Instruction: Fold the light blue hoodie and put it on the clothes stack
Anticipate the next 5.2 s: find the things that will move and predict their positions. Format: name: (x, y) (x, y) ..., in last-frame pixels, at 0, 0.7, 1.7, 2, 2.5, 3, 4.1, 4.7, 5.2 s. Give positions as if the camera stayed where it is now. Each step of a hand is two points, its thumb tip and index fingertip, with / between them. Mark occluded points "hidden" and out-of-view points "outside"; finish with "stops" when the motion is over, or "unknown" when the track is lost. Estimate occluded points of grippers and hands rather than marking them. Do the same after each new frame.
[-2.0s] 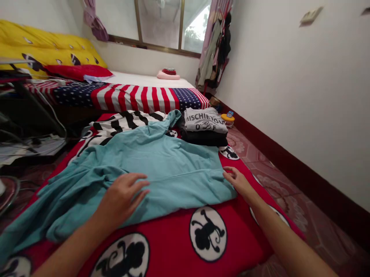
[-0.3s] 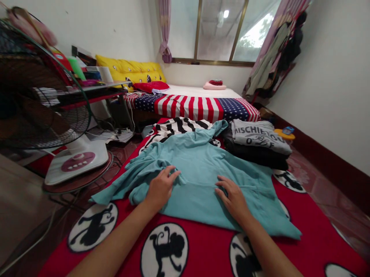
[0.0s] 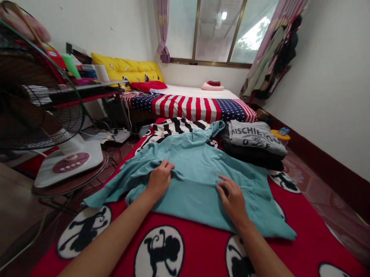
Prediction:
light blue hoodie: (195, 175) (200, 174) (196, 178) (199, 178) (196, 177) (192, 174) (195, 174) (195, 174) (188, 170)
left hand: (169, 170)/(174, 169) (182, 197)/(185, 183) (206, 234)/(211, 207) (171, 191)/(176, 182) (160, 194)/(164, 196) (155, 186)/(154, 183) (137, 204)/(132, 184) (124, 185)/(133, 182) (199, 189)/(204, 179)
right hand: (218, 186)/(217, 187) (219, 202)/(220, 185) (215, 214)/(199, 207) (230, 214)/(229, 214) (261, 201)/(260, 197) (193, 173)/(192, 169) (180, 177)/(180, 177) (171, 220)/(167, 212) (249, 201)/(243, 195)

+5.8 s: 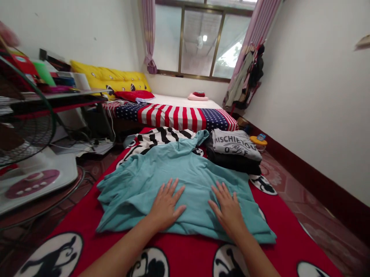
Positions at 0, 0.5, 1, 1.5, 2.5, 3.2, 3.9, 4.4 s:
light blue hoodie: (180, 187) (180, 187) (175, 205) (176, 218) (174, 208) (177, 201) (180, 198) (177, 218)
left hand: (184, 207)/(185, 188) (113, 217)/(142, 201) (93, 237)/(125, 228) (138, 254)/(147, 233) (188, 220)/(194, 198) (195, 143)/(194, 137) (197, 135)/(194, 137) (134, 197)/(129, 206)
right hand: (211, 203)/(210, 190) (247, 241)/(230, 222) (261, 241)/(241, 232) (255, 205)/(248, 201) (202, 181)/(207, 171) (205, 181)/(205, 174) stops

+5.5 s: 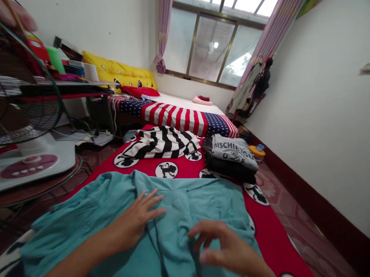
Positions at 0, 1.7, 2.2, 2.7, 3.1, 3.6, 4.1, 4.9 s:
light blue hoodie: (159, 223) (151, 232) (154, 233) (158, 233) (157, 233) (159, 231) (160, 231) (169, 205)
right hand: (199, 248)/(191, 235) (253, 216)/(248, 210) (254, 211)/(247, 206) (197, 218)/(191, 213) (167, 231)/(154, 225) (207, 193)/(208, 196) (220, 199)/(228, 197) (210, 208)/(208, 199)

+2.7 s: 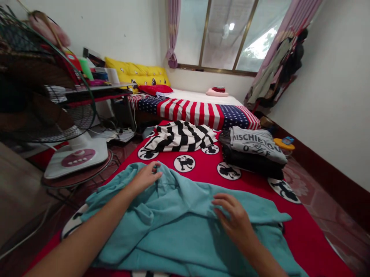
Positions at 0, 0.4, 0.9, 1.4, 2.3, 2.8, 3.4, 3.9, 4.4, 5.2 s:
light blue hoodie: (180, 219) (179, 218) (181, 218) (182, 218) (189, 195) (188, 194) (184, 197) (187, 198) (188, 198) (181, 196)
left hand: (163, 172)/(162, 166) (148, 177)/(154, 173) (147, 172)/(150, 163) (151, 165)/(147, 169) (162, 166)/(162, 162) unknown
right hand: (217, 208)/(211, 203) (189, 217)/(177, 211) (226, 186)/(228, 189) (241, 193)/(249, 192) (231, 200)/(228, 192) (175, 242)/(176, 205) (207, 238)/(214, 240) (271, 249)/(273, 243) (312, 219)/(316, 217) (266, 185)/(267, 181)

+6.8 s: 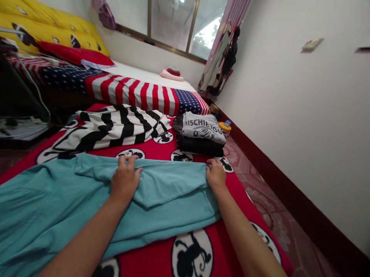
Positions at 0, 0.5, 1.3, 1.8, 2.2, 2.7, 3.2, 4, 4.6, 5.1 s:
light blue hoodie: (121, 202) (129, 203) (135, 200) (132, 202) (134, 202) (137, 199) (137, 201) (137, 201) (135, 203) (145, 207)
left hand: (142, 165)/(141, 159) (164, 194)/(166, 175) (83, 167)/(91, 164) (89, 169)/(94, 164) (114, 182)/(111, 165) (114, 183)/(110, 165) (25, 184)/(29, 172) (10, 261)/(26, 247) outside (86, 243)/(98, 216)
right hand: (209, 165)/(207, 161) (185, 177)/(185, 165) (121, 162)/(119, 158) (116, 166)/(116, 166) (118, 165)/(116, 166) (118, 171)/(116, 162) (128, 182)/(129, 177) (88, 242)/(77, 240) (70, 250)/(80, 256) (125, 191)/(122, 186)

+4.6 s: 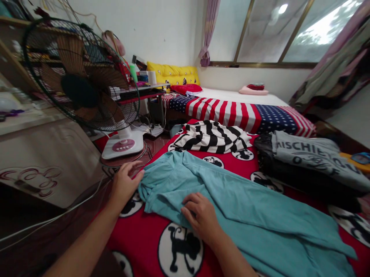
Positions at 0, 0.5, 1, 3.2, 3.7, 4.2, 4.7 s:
light blue hoodie: (220, 203) (233, 212) (236, 212) (243, 214) (238, 215) stops
left hand: (147, 172)/(145, 166) (195, 210)/(202, 197) (181, 194)/(180, 174) unknown
right hand: (182, 209)/(185, 217) (217, 190)/(212, 184) (211, 189)/(211, 181) (230, 186)/(227, 184) (253, 190)/(252, 188) (232, 209)/(233, 213) (224, 203)/(225, 185)

